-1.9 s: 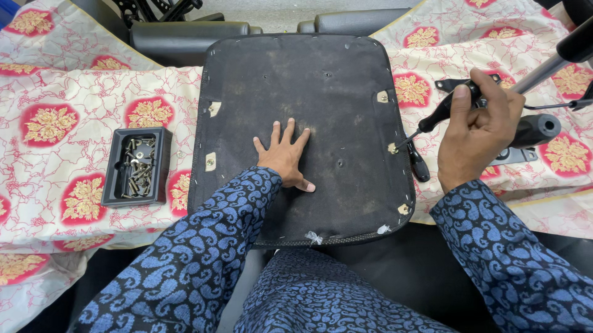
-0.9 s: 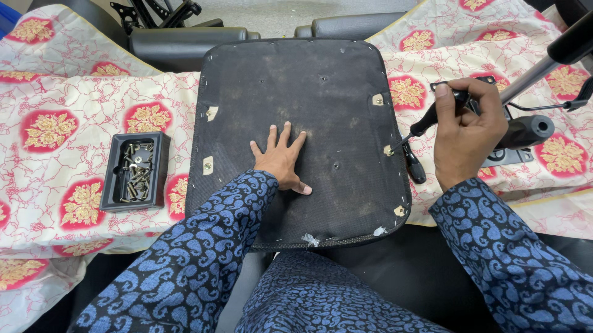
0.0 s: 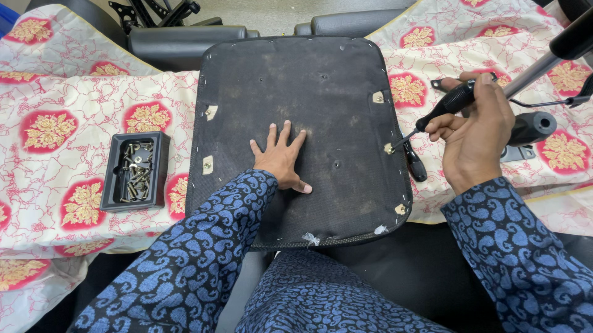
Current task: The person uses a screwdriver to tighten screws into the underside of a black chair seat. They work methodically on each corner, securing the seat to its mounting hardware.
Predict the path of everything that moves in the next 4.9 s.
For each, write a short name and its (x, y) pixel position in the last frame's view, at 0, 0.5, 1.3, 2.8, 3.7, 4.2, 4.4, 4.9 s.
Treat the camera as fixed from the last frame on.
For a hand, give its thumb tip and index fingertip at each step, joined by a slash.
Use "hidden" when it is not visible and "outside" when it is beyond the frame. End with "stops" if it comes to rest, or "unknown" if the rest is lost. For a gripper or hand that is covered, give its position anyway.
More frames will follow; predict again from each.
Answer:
right hand: (492, 77)/(464, 81) (487, 76)/(475, 89) (467, 77)/(466, 76) (463, 87)/(467, 74) (461, 82)/(468, 62) (466, 83)/(469, 67) (465, 85)/(464, 70) (466, 91)/(463, 74)

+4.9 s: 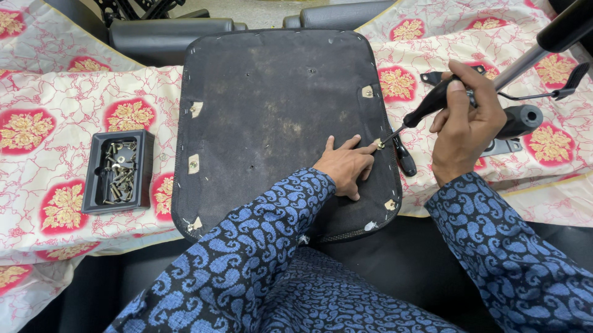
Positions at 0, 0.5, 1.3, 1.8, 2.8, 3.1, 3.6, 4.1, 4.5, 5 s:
right hand: (454, 88)/(451, 72) (457, 84)/(452, 66) (449, 69)/(453, 67) (447, 73)/(453, 68) (456, 75)/(453, 65) (454, 76)/(454, 59) (457, 74)/(456, 57) (450, 72)/(451, 69) stops

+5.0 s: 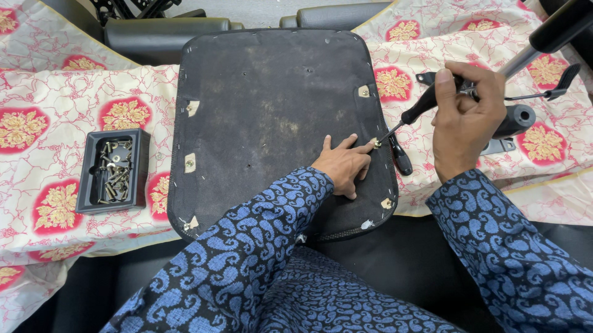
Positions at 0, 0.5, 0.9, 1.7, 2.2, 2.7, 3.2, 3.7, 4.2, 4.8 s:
right hand: (443, 72)/(447, 70) (449, 72)/(445, 66) (463, 83)/(456, 63) (449, 64)/(452, 57) (450, 69)/(454, 62) (454, 71)/(454, 63) (448, 68)/(455, 58) (445, 69)/(448, 70) (449, 69)/(450, 59) (443, 74)/(447, 65)

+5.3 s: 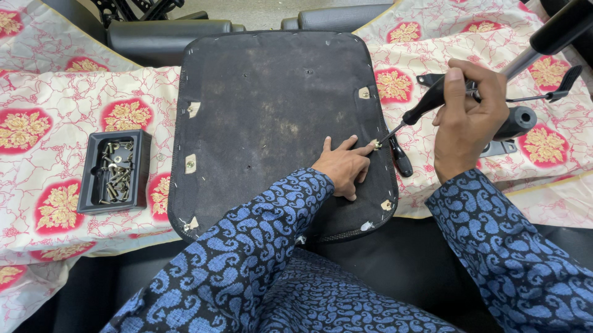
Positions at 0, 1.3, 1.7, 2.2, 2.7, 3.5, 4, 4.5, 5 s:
right hand: (454, 75)/(451, 69) (449, 72)/(452, 61) (452, 71)/(457, 63) (450, 70)/(454, 69) (453, 72)/(456, 64) (451, 76)/(458, 60) (448, 72)/(459, 56) (443, 75)/(449, 66) (454, 76)/(453, 66)

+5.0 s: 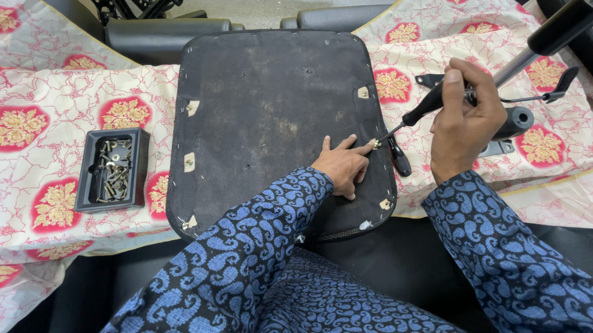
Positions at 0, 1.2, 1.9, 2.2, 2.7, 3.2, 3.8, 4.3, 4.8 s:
black-handled screwdriver: (420, 110) (420, 108) (423, 109) (427, 113) (428, 112) (422, 118) (428, 124) (433, 121) (430, 118)
right hand: (453, 76)/(452, 66) (450, 74)/(453, 64) (452, 75)/(465, 58) (458, 78)/(462, 66) (468, 73)/(470, 66) (454, 88)/(458, 82) (481, 95)/(475, 93) (487, 88)/(481, 88) (488, 92)/(480, 93)

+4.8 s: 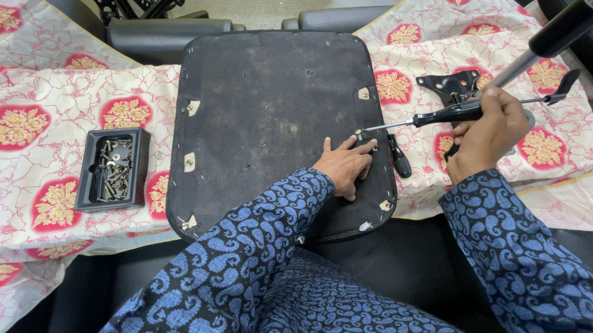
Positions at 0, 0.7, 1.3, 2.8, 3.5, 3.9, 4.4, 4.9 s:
black-handled screwdriver: (432, 117) (443, 108) (415, 138) stops
brass-colored screw: (359, 134) (359, 134) (359, 134) (322, 141) hidden hidden hidden hidden
left hand: (350, 199)/(359, 179) (348, 197)/(359, 177) (349, 197)/(359, 179) (316, 137)/(316, 135) (124, 136)/(123, 140) (126, 151)/(119, 151) (167, 125)/(158, 125) (290, 171)/(269, 123)
right hand: (490, 91)/(482, 92) (490, 111)/(484, 110) (435, 150)/(432, 154) (324, 145)/(325, 138) (335, 157)/(335, 154) (339, 161)/(339, 157) (376, 149)/(378, 143) (402, 163)/(414, 155)

